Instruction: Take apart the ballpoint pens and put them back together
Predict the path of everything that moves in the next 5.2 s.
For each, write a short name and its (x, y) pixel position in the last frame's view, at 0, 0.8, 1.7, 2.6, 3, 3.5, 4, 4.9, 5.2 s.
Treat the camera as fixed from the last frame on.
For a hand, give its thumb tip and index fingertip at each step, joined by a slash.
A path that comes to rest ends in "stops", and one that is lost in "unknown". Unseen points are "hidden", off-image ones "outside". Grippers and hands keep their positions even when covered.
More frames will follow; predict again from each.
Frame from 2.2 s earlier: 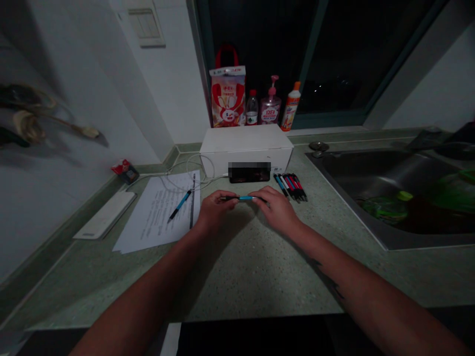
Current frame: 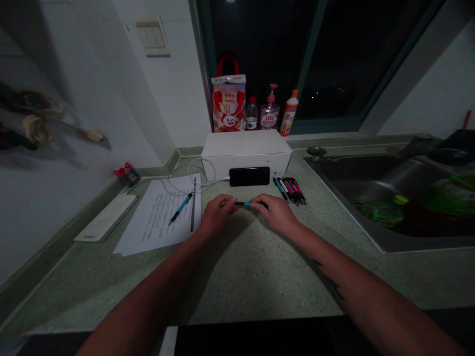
blue ballpoint pen barrel: (249, 205) (249, 205) (258, 208) (256, 209) (272, 183) (288, 186) (282, 185) hidden hidden
black pen grip section: (240, 204) (240, 205) (255, 220) (256, 222) (269, 200) hidden hidden hidden hidden
blue ballpoint pen barrel: (183, 205) (183, 205) (183, 205) (183, 205) (183, 205) (183, 205) (206, 205) (250, 206) (253, 204)
black pen grip section: (174, 217) (174, 217) (174, 217) (174, 217) (174, 217) (174, 217) (197, 213) (238, 207) (237, 208)
left hand: (237, 202)/(236, 203) (237, 201)/(236, 204) (260, 230)/(249, 226) (260, 231)/(251, 229) (250, 219)/(250, 216) (245, 214)/(246, 213) (186, 199)/(184, 197) (239, 209)/(243, 208) (240, 208)/(243, 213)
right hand: (252, 205)/(251, 207) (252, 205)/(251, 207) (257, 194)/(258, 187) (252, 200)/(253, 186) (267, 189)/(265, 188) (292, 188)/(295, 187) (280, 187)/(281, 184) (254, 204)/(253, 210) (254, 205)/(251, 205)

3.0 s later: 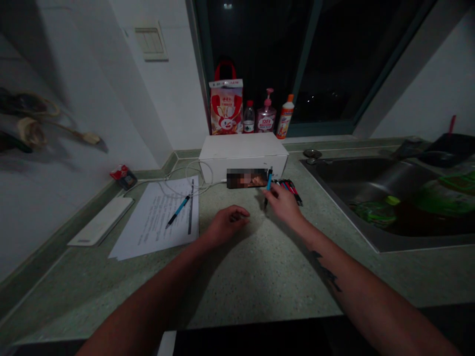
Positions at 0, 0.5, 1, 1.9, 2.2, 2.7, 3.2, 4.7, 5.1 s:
blue ballpoint pen barrel: (269, 185) (284, 188) (279, 187) hidden hidden hidden hidden hidden hidden
blue ballpoint pen barrel: (181, 208) (181, 208) (205, 208) (247, 208) (251, 206) (248, 209) (250, 210) (267, 190) (262, 189)
black pen grip section: (171, 221) (171, 221) (195, 216) (235, 209) (234, 210) (237, 210) (239, 213) (231, 209) (245, 228)
thin white ink refill: hidden hidden hidden hidden hidden hidden hidden (244, 201) (259, 228)
left hand: (248, 221)/(248, 217) (243, 216)/(244, 215) (184, 201)/(181, 199) (237, 211)/(240, 210) (238, 210)/(240, 215) (238, 211)/(241, 211) (238, 208)/(238, 220) (232, 212)/(237, 210) (244, 231)/(249, 230)
right hand: (264, 191)/(262, 190) (288, 189)/(291, 189) (277, 189)/(277, 186) (252, 206)/(251, 212) (251, 207)/(249, 206) (250, 210)/(249, 214) (250, 212)/(247, 210) (270, 190)/(263, 187) (259, 194)/(257, 188)

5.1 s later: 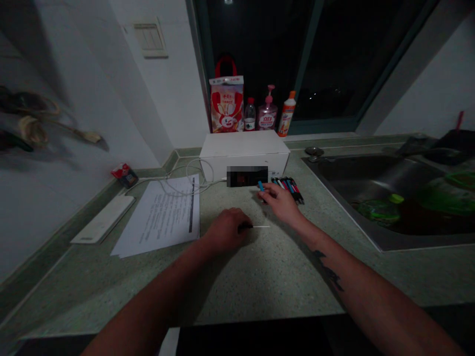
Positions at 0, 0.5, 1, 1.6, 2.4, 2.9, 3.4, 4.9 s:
blue ballpoint pen barrel: (263, 188) (246, 207) (251, 201) (252, 206) (254, 206) (253, 206) (263, 187) (251, 204)
black pen grip section: (246, 226) (244, 230) (244, 230) (244, 230) (244, 230) (244, 230) (244, 230) (231, 208)
thin white ink refill: (260, 226) (259, 231) (259, 231) (259, 231) (259, 231) (259, 231) (259, 231) (245, 208)
left hand: (245, 229)/(250, 228) (241, 206)/(244, 208) (235, 208)/(238, 203) (236, 211)/(240, 208) (231, 212)/(234, 210) (234, 213)/(236, 212) (235, 213)/(239, 212) (233, 211)/(236, 207)
right hand: (260, 193)/(257, 187) (251, 207)/(243, 204) (254, 203)/(250, 199) (257, 206)/(254, 203) (273, 193)/(266, 191) (259, 207)/(257, 206) (262, 193)/(260, 190) (254, 207)/(253, 209)

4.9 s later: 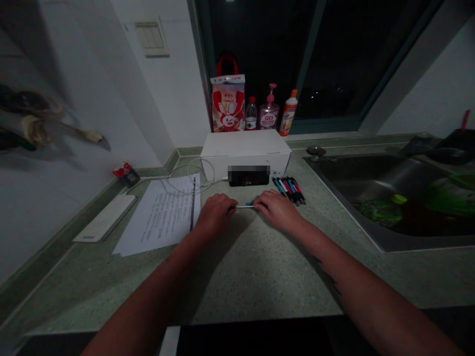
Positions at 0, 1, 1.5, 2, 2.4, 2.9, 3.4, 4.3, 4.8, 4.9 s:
black pen grip section: (232, 207) (236, 215) (233, 210) (238, 211) (245, 207) (247, 206) (249, 207) (249, 224) (250, 230) (250, 230)
thin white ink refill: (246, 207) (251, 222) (245, 220) stops
left hand: (234, 210)/(237, 206) (235, 218)/(240, 215) (235, 211)/(235, 210) (247, 214)/(243, 211) (242, 210)/(242, 217) (240, 209)/(245, 212) (240, 208)/(244, 207) (227, 205)/(230, 206) (225, 211)/(229, 211) (225, 211)/(229, 211)
right hand: (255, 206)/(253, 208) (259, 215)/(256, 217) (254, 220)/(254, 222) (247, 217)/(246, 214) (251, 207)/(250, 210) (250, 207)/(249, 210) (249, 210)/(248, 207) (247, 229)/(244, 226) (248, 236)/(246, 232) (248, 236)/(246, 232)

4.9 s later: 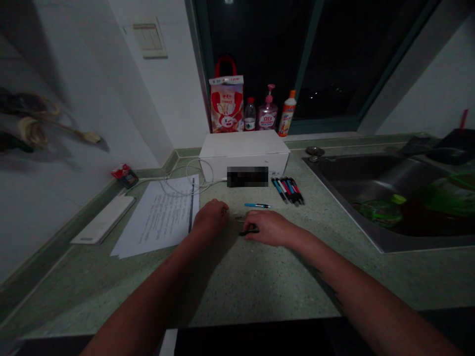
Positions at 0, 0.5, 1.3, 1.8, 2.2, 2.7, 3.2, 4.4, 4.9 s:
black pen grip section: (249, 231) (251, 210) (248, 207) (248, 207) (248, 207) (252, 228) stops
left hand: (224, 213)/(228, 213) (239, 210)/(239, 209) (242, 209)/(241, 208) (240, 208)/(240, 208) (240, 208)/(241, 209) (245, 230)/(247, 229) (234, 216)/(237, 221) (238, 219)/(242, 223) (232, 213)/(234, 213)
right hand: (247, 237)/(245, 234) (249, 214)/(250, 211) (248, 210)/(246, 208) (247, 211)/(247, 207) (248, 211)/(247, 208) (254, 213)/(255, 214) (258, 219)/(257, 221) (256, 220)/(256, 221) (258, 208)/(257, 206)

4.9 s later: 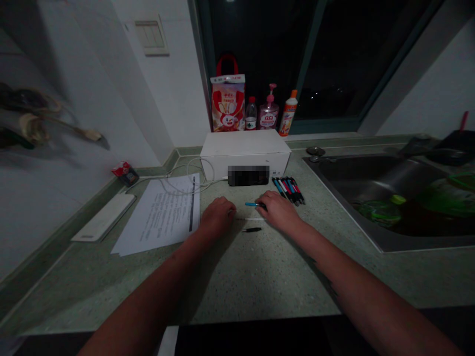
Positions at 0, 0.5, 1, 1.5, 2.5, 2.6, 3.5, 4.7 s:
blue ballpoint pen barrel: (254, 205) (252, 206) (252, 207) (252, 207) (246, 206) (245, 206) (261, 193) (254, 199)
thin white ink refill: (252, 219) (252, 219) (252, 219) (252, 219) (252, 219) (252, 219) (254, 217) (243, 200)
left hand: (232, 212)/(235, 212) (235, 211)/(235, 213) (236, 214)/(239, 214) (235, 211)/(239, 210) (232, 198)/(234, 196) (235, 200)/(236, 198) (240, 216)/(241, 219) (232, 201)/(239, 200)
right hand: (258, 207)/(257, 205) (257, 208)/(257, 207) (257, 208)/(257, 207) (257, 208)/(256, 207) (251, 210)/(250, 209) (251, 210)/(250, 209) (263, 199)/(260, 192) (261, 202)/(255, 199)

